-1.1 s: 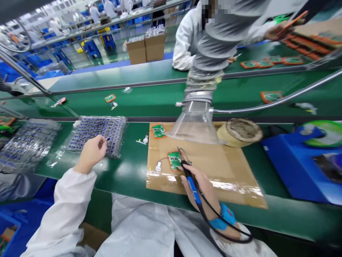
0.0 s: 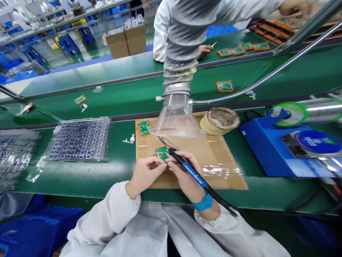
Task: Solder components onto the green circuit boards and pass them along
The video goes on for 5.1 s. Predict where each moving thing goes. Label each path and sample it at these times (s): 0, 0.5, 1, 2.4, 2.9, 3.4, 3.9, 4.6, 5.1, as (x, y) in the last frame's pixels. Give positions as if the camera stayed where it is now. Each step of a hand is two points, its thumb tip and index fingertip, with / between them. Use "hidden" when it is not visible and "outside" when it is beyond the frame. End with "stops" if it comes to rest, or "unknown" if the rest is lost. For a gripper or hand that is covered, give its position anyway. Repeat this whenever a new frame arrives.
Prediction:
blue and black soldering iron: (185, 166) (184, 164) (183, 163) (186, 163) (185, 165) (203, 170) (195, 172) (180, 167) (201, 172)
left hand: (169, 165)/(167, 167) (166, 163)/(166, 166) (167, 162)/(165, 166) (165, 162)/(164, 167) (166, 165)/(167, 169) (154, 158)/(155, 161) (158, 158)/(157, 161) (161, 163)/(160, 167) (155, 156)/(154, 160)
right hand: (169, 162)/(175, 155) (169, 161)/(175, 154) (169, 160)/(175, 153) (172, 160)/(177, 154) (169, 162)/(175, 157) (188, 163)/(188, 158) (179, 165)/(181, 159) (165, 162)/(170, 155) (184, 166)/(185, 162)

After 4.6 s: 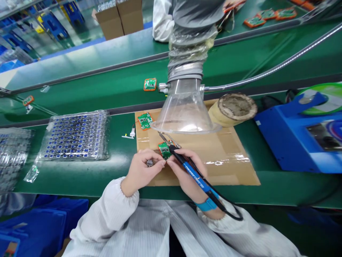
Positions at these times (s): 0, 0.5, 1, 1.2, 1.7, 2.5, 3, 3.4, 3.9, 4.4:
blue and black soldering iron: (187, 166) (210, 171) (199, 173) (198, 174) (197, 173) (242, 167) (256, 142) (199, 177) (198, 176) (202, 176)
left hand: (165, 161)/(163, 166) (157, 152)/(156, 157) stops
right hand: (169, 160)/(174, 152) (191, 164)/(191, 159) (183, 166)/(184, 164) (183, 167)/(183, 164) (182, 165)/(183, 164) (220, 157)/(222, 155) (243, 136)/(252, 127) (186, 174)/(185, 168) (185, 171)/(184, 166) (189, 171)/(188, 166)

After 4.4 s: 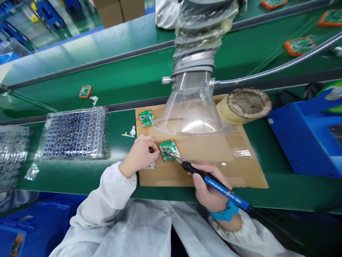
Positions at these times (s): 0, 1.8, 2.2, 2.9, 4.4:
blue and black soldering iron: (207, 179) (223, 170) (184, 174) (179, 176) (189, 172)
green circuit board in orange frame: (169, 151) (33, 103) stops
green circuit board in orange frame: (85, 91) (94, 116) (157, 168) (161, 164) (165, 163)
small blue component: hidden hidden hidden (73, 157) (166, 165)
left hand: (157, 151)/(156, 157) (98, 119)/(90, 122) (138, 144)/(132, 150) (79, 157)/(81, 159) (166, 168)/(165, 170)
right hand: (192, 173)/(191, 168) (209, 164)/(210, 161) (172, 172)/(172, 156) (169, 172)/(167, 157) (169, 166)/(174, 158)

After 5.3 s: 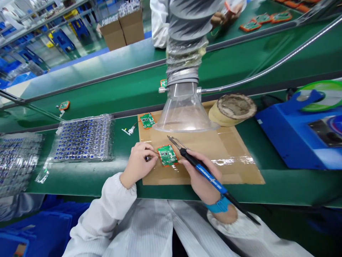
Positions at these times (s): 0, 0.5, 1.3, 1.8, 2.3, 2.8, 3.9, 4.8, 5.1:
blue and black soldering iron: (199, 167) (199, 176) (196, 177) (195, 178) (196, 179) (221, 169) (220, 168) (181, 179) (177, 174)
green circuit board in orange frame: (167, 155) (163, 151) (159, 150) (160, 150) (160, 149) (162, 149) (89, 97) stops
green circuit board in orange frame: (164, 84) (164, 84) (164, 84) (164, 84) (164, 84) (164, 84) (109, 93) (157, 170) (160, 157)
left hand: (156, 157)/(156, 160) (156, 157)/(156, 160) (155, 156)/(155, 161) (156, 156)/(155, 161) (155, 156)/(155, 161) (155, 156)/(155, 161) (119, 101)/(118, 102) (146, 163)/(142, 164) (89, 159)/(91, 159)
right hand: (181, 160)/(185, 153) (184, 170)/(184, 167) (182, 171)/(182, 168) (181, 173)/(181, 168) (182, 174)/(182, 170) (202, 161)/(204, 160) (204, 163)/(204, 161) (169, 177)/(167, 164) (169, 172)/(167, 158)

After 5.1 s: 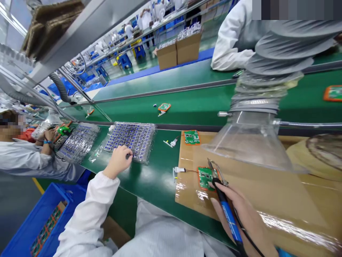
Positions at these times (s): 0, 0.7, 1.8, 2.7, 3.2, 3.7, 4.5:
blue and black soldering iron: (224, 206) (235, 211) (242, 205) (235, 202) (271, 223) (254, 220) (252, 221)
green circuit board in orange frame: (207, 178) (215, 179) (216, 178) (217, 176) (213, 179) stops
small blue component: (128, 156) (151, 160) (211, 189) (208, 187) hidden hidden hidden
left hand: (131, 154)/(132, 155) (147, 163)/(147, 164) (212, 192)/(209, 195) (206, 188)/(205, 193) (194, 176)/(193, 180) stops
right hand: (213, 198)/(214, 182) (221, 199)/(223, 184) (216, 188)/(222, 183) (213, 187)/(218, 181) (241, 204)/(243, 198) (230, 203)/(231, 199) (229, 203)/(230, 201)

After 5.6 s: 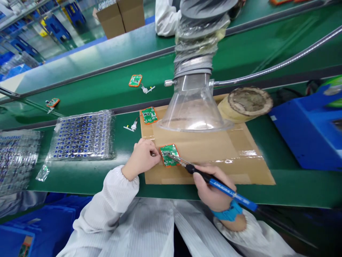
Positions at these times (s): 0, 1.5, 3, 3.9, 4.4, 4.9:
blue and black soldering iron: (212, 181) (224, 174) (183, 175) (192, 175) (189, 175) (202, 174)
green circuit board in orange frame: (170, 155) (73, 97) stops
green circuit board in orange frame: (136, 81) (124, 95) (162, 159) (164, 163) (163, 163) (166, 156)
small blue component: hidden hidden (107, 159) (169, 170) (166, 169) hidden
left hand: (157, 156)/(157, 161) (120, 100)/(117, 98) (102, 159)/(102, 161) (169, 173)/(169, 176) (166, 171)/(165, 175) (154, 155)/(154, 160)
right hand: (193, 171)/(194, 168) (206, 166)/(206, 164) (172, 172)/(172, 159) (173, 171)/(179, 162) (171, 170)/(175, 162) (185, 167)/(184, 162)

